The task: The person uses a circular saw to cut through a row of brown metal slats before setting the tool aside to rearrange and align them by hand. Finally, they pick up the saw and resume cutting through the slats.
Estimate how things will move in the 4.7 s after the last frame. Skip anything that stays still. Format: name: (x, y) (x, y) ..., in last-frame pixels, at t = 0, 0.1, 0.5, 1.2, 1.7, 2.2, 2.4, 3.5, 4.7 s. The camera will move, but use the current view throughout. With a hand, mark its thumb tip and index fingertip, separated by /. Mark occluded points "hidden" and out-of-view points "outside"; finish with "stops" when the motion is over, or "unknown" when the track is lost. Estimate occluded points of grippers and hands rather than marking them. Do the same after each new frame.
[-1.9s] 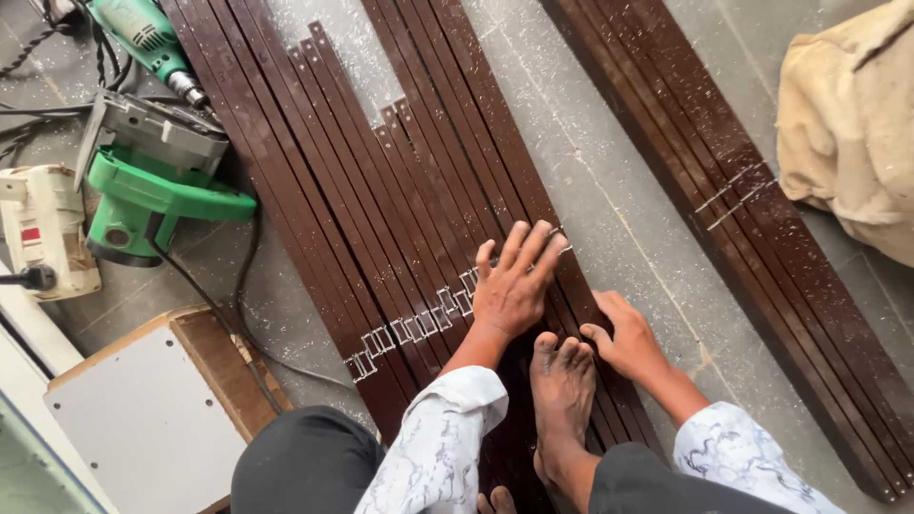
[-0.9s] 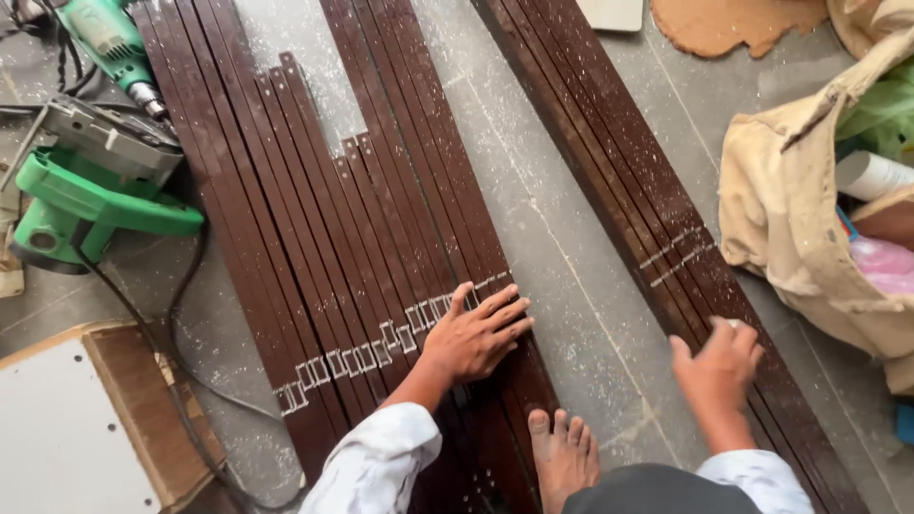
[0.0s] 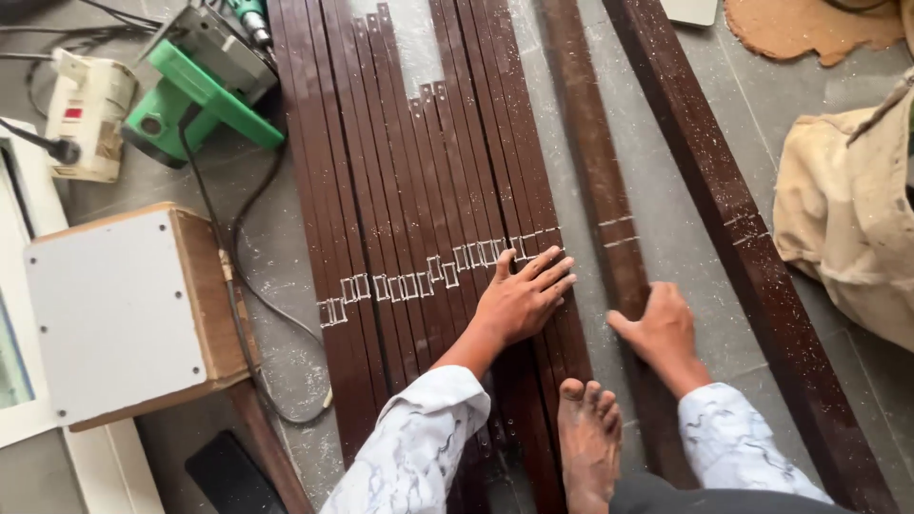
bundle of dusty brown metal slats: (617, 233) (597, 231) (583, 227) (571, 231) (586, 226) stops
bundle of dark brown metal slats: (745, 228) (745, 228) (745, 228) (745, 228) (745, 228) (669, 218) (642, 223) (621, 199) (612, 216)
left hand: (557, 300)/(570, 275) (557, 300)/(570, 275) (557, 300)/(571, 275) (585, 308)/(605, 273) (603, 306)/(615, 270) stops
right hand: (611, 314)/(649, 290) (593, 311)/(630, 288) (587, 320)/(619, 282) (601, 312)/(608, 282) (668, 321)/(679, 295) (683, 363)/(714, 334) (647, 365)/(679, 336) (637, 338)/(661, 311) (644, 337)/(657, 321)

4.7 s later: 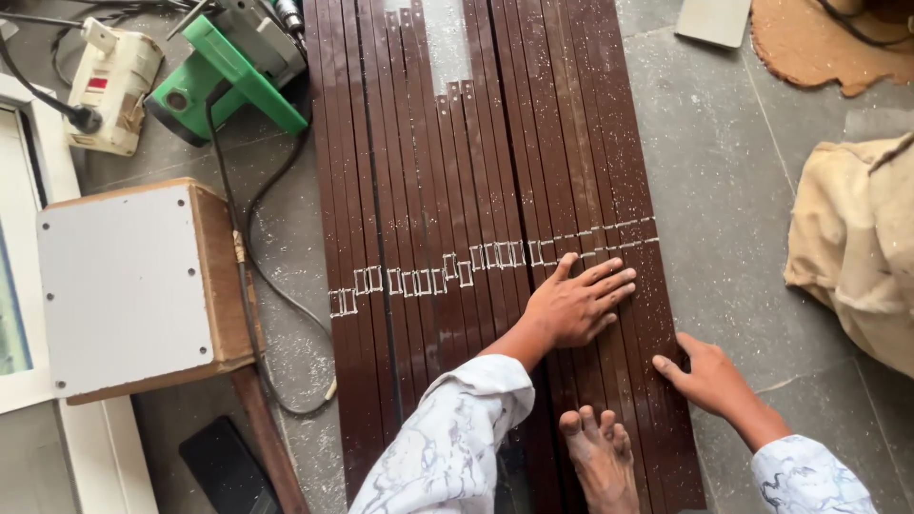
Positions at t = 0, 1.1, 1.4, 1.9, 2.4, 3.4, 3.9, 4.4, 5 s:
green circular saw: (228, 74) (228, 74) (250, 64) (416, 49) (837, 248) (779, 235) (638, 220) (581, 232) (574, 232)
bundle of dark brown metal slats: (631, 233) (588, 163) stops
left hand: (612, 317)/(632, 284) (318, 114)/(305, 110) (282, 112)/(271, 93) (411, 97)/(396, 89) (844, 342)/(802, 319) (538, 136)/(524, 130) (672, 348)/(656, 340) (656, 292)/(638, 291) (644, 285)/(640, 290)
right hand: (657, 358)/(671, 344) (636, 338)/(653, 332) (632, 321)/(650, 320) (654, 234)/(627, 233) (607, 393)/(593, 338) (709, 354)/(692, 319) (667, 287)/(655, 265) (616, 249)/(612, 241) (616, 252)/(614, 248)

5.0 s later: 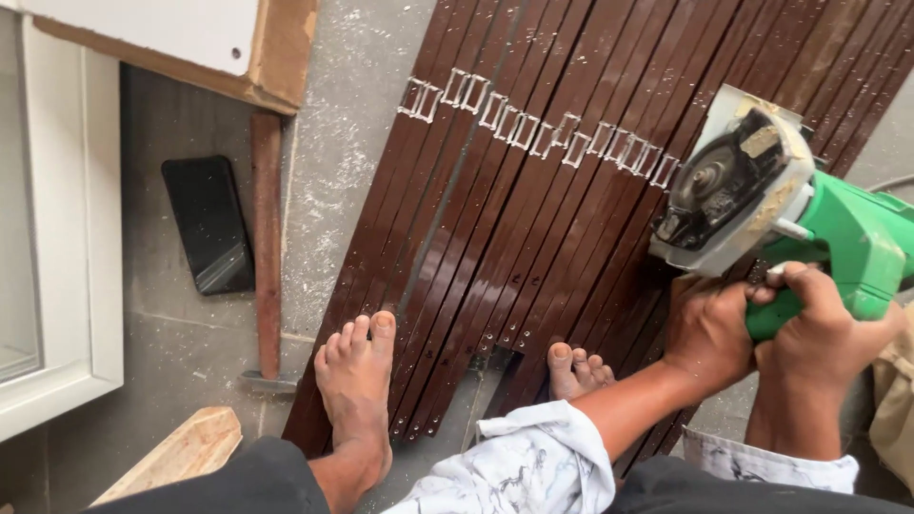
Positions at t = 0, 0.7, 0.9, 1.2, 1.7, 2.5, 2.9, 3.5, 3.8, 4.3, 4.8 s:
left hand: (766, 311)/(753, 311) (766, 316)/(749, 307) (766, 318)/(748, 307) (762, 313)/(747, 306) (781, 337)/(765, 317) (778, 325)/(763, 308) (777, 321)/(763, 308) (797, 328)/(779, 320) (795, 325)/(773, 314) (785, 324)/(770, 310) (785, 323)/(766, 310)
right hand: (800, 267)/(802, 259) (796, 270)/(793, 266) (796, 270)/(791, 266) (796, 267)/(791, 265) (811, 277)/(827, 261) (813, 271)/(824, 258) (808, 273)/(819, 261) (824, 276)/(835, 274) (823, 272)/(843, 249) (816, 272)/(849, 247) (814, 265)/(839, 248)

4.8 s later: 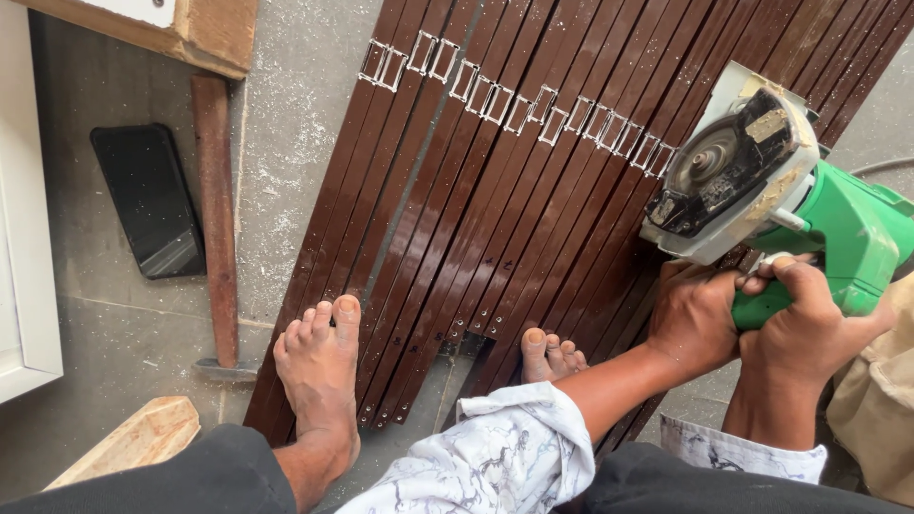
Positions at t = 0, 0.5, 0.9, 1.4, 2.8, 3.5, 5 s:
green circular saw: (774, 188) (775, 187) (799, 204) (791, 194) (791, 193) (798, 192) (803, 205)
left hand: (754, 313)/(736, 300) (750, 312)/(736, 299) (781, 338)/(763, 320) (765, 320)/(750, 303) (774, 319)/(757, 305) (329, 332)/(340, 307) (325, 336)/(336, 304)
right hand: (793, 256)/(818, 239) (786, 262)/(801, 248) (822, 283)/(828, 280) (810, 270)/(828, 256) (815, 270)/(837, 252) (813, 265)/(833, 247) (821, 276)/(833, 270)

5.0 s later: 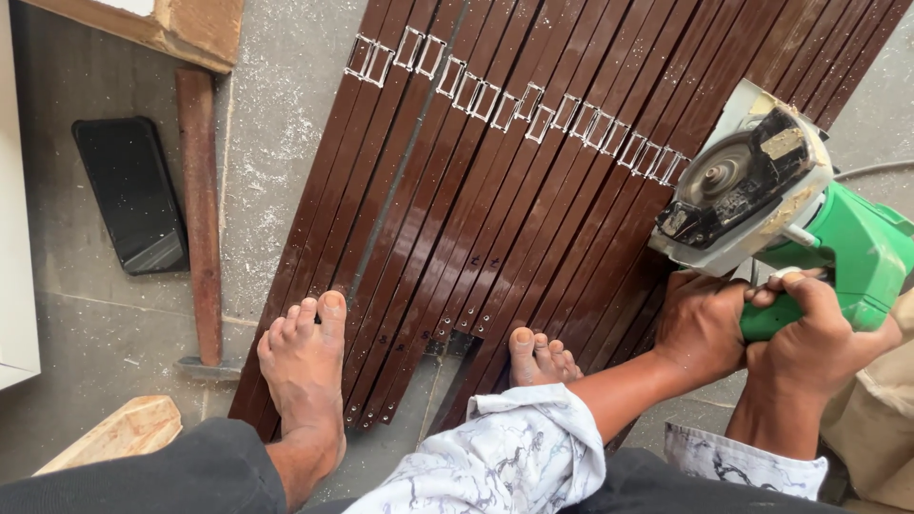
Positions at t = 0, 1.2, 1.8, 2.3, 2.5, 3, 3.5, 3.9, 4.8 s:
right hand: (804, 274)/(815, 269) (802, 278)/(817, 267) (802, 274)/(810, 269) (816, 286)/(826, 278) (823, 281)/(833, 269) (806, 285)/(809, 285) (809, 280)/(811, 278) (803, 280)/(803, 280) (813, 273)/(838, 257)

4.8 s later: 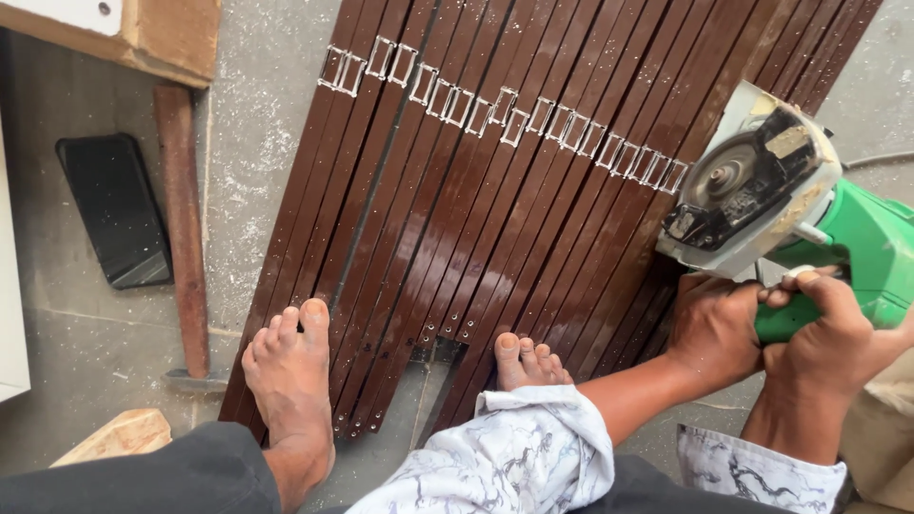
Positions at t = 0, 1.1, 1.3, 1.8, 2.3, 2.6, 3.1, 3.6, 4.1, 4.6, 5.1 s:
green circular saw: (794, 204) (788, 209) (802, 212) (798, 210) (800, 212) (803, 214) (805, 218) (897, 215) outside outside outside
left hand: (297, 340)/(308, 314) (296, 342)/(308, 311) (297, 340)/(308, 308) (296, 337)/(306, 313) (295, 334)/(305, 311) (295, 335)/(305, 311) (298, 330)/(308, 308) (294, 335)/(301, 315) (316, 262)/(298, 229) (459, 233)/(434, 148) (589, 471)/(648, 416)
right hand: (813, 274)/(839, 257) (809, 283)/(821, 274) (824, 284)/(828, 286) (817, 278)/(830, 266) (811, 285)/(824, 279) (822, 284)/(831, 278) (822, 288)/(842, 277) (837, 291)/(846, 286) (813, 272)/(820, 263) (714, 269)/(722, 259) (592, 471)/(599, 471)

